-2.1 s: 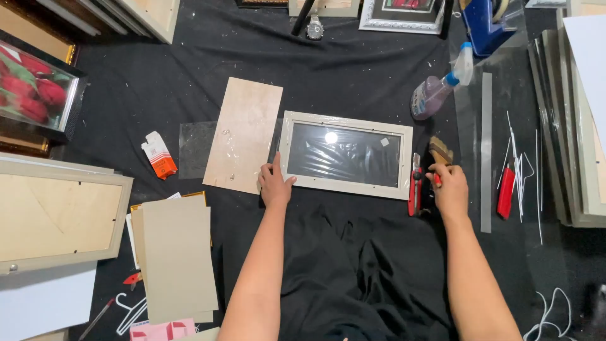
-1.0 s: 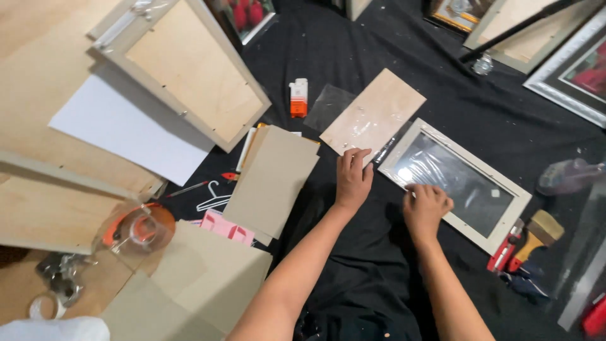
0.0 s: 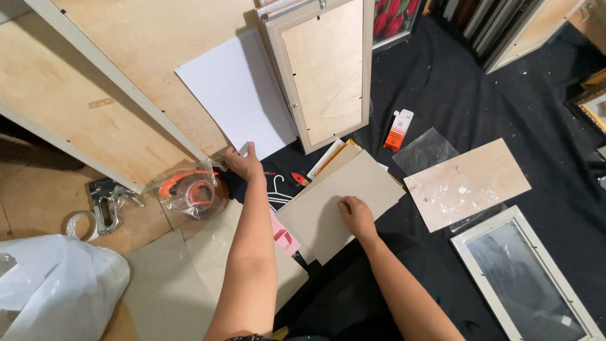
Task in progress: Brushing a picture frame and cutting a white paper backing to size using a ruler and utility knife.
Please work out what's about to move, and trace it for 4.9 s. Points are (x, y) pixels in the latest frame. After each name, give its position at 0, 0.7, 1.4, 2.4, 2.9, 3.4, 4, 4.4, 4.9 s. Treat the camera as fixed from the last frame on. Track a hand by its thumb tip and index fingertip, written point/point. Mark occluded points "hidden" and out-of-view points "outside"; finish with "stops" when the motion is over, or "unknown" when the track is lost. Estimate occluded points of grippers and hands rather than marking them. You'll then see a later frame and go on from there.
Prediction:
photo print with white back: (237, 97) (257, 130) (423, 216) (514, 300) (539, 311) (513, 307) (509, 309) (507, 265) (514, 270)
left hand: (252, 142)/(233, 147) (259, 186)/(253, 186) (366, 258)/(365, 247) (515, 273)/(502, 251) (542, 337)/(541, 291) (507, 295)/(496, 239) (500, 262)/(488, 262) (465, 242)/(458, 240) (451, 222)/(468, 235)
right hand: (341, 206)/(340, 205) (346, 203)/(344, 202) (443, 180)/(443, 157) (462, 304)/(495, 280) (474, 314)/(480, 290) (481, 314)/(487, 294) outside/(554, 340) (503, 304)/(519, 279) (521, 312)/(527, 280)

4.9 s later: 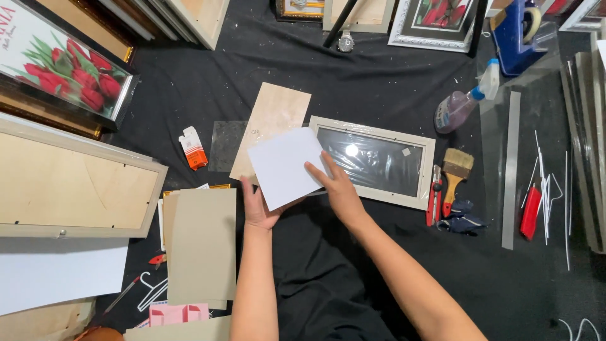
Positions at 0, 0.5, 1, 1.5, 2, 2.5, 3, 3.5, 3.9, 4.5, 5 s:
beige rectangular picture frame: (370, 162) (370, 162) (366, 159) (367, 154) (385, 114) (389, 105) (389, 109) (372, 153) (367, 158) stops
photo print with white back: (288, 168) (273, 158) (259, 160) (257, 160) (257, 161) (257, 160) (257, 160) (253, 159) (255, 158) (307, 156) (374, 192)
left hand: (238, 176)/(271, 165) (263, 168)/(266, 165) (251, 165)/(257, 166) (248, 165)/(253, 167) (249, 166)/(253, 168) (249, 165)/(253, 168) (248, 166)/(254, 168) (244, 164)/(254, 167) (247, 163)/(254, 165) (309, 173)/(289, 168) (368, 211)/(377, 206)
right hand: (327, 182)/(305, 163) (347, 184)/(353, 168) (359, 188)/(359, 184) (365, 182)/(365, 173) (395, 114)/(390, 106) (397, 92)/(393, 86) (396, 102)/(394, 96) (368, 179)/(367, 174) (362, 190)/(358, 181) (376, 193)/(368, 199) (407, 189)/(415, 169)

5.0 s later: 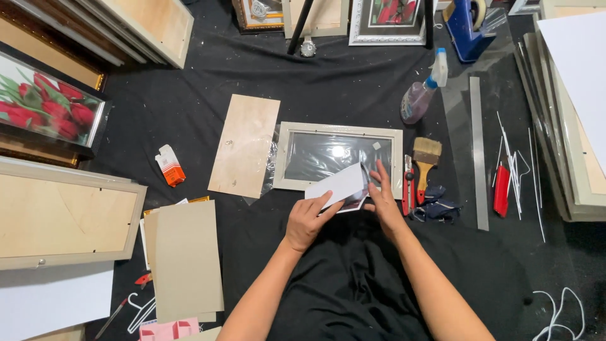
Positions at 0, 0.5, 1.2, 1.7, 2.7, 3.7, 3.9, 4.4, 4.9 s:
photo print with white back: (339, 189) (342, 197) (335, 191) (330, 183) (341, 176) (343, 160) (341, 160) (340, 160) (336, 159)
left hand: (334, 206)/(342, 201) (338, 214)/(341, 212) (326, 201)/(304, 190) (310, 185)/(308, 185) (297, 175)/(294, 172) (272, 178)/(271, 165) (272, 180)/(271, 168) (269, 182)/(269, 171) (303, 182)/(302, 168)
right hand: (370, 182)/(378, 162) (370, 191)/(383, 175) (337, 216)/(371, 195) (377, 187)/(357, 193) (378, 185)/(392, 180) (394, 169)/(401, 165) (391, 170)/(398, 167) (387, 170)/(396, 165) (389, 175)/(394, 170)

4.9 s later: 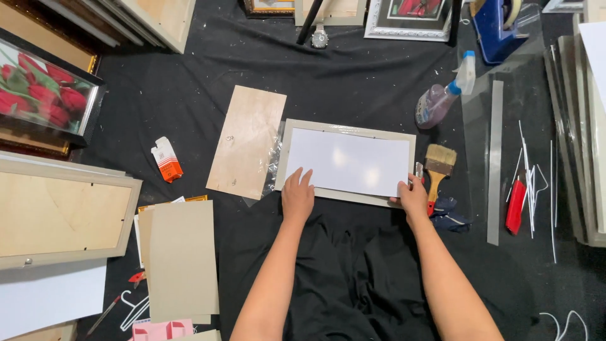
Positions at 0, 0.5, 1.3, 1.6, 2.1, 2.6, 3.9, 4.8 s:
left hand: (311, 186)/(311, 171) (324, 198)/(320, 176) (324, 201)/(319, 175) (324, 200)/(319, 176) (326, 199)/(320, 174) (329, 190)/(320, 169) (352, 182)/(350, 156) (334, 217)/(335, 190)

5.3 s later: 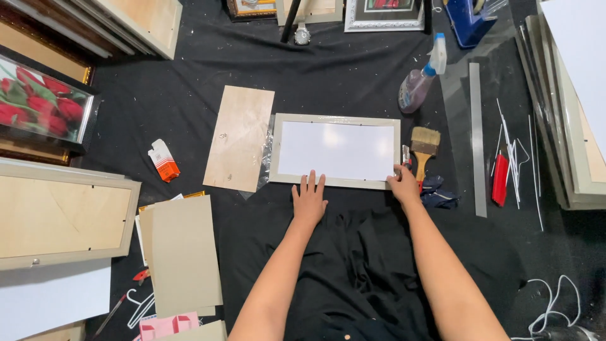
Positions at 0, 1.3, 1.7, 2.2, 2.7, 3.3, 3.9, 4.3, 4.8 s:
left hand: (326, 202)/(323, 175) (319, 198)/(311, 175) (320, 194)/(312, 171) (320, 200)/(310, 182) (317, 202)/(303, 187) (319, 199)/(303, 177) (319, 197)/(303, 173) (311, 185)/(291, 167) (301, 187)/(284, 168)
right hand: (388, 178)/(394, 168) (384, 183)/(394, 169) (383, 185)/(396, 171) (391, 183)/(401, 173) (401, 172)/(402, 165) (402, 184)/(400, 179) (389, 181)/(396, 172) stops

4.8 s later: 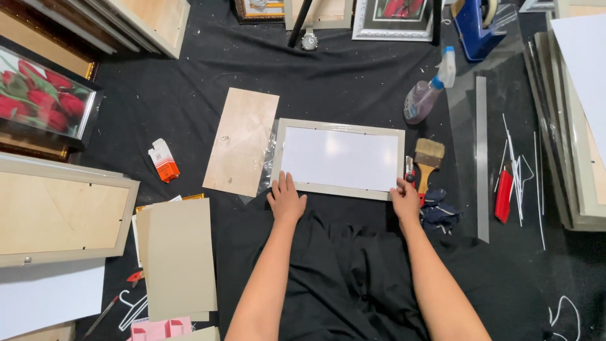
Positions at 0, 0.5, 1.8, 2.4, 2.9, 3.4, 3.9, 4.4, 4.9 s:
left hand: (304, 196)/(287, 176) (304, 196)/(284, 177) (332, 210)/(336, 183) (333, 210)/(336, 183) (332, 201)/(338, 180) (317, 187)/(325, 175) (328, 198)/(324, 182) (326, 199)/(322, 181) (329, 201)/(328, 184)
right hand: (391, 189)/(398, 181) (395, 187)/(399, 180) (395, 188)/(397, 177) (393, 188)/(401, 175) (402, 185)/(406, 175) (403, 188)/(405, 181) (397, 189)/(401, 181) (395, 192)/(399, 183) (395, 181)/(399, 176)

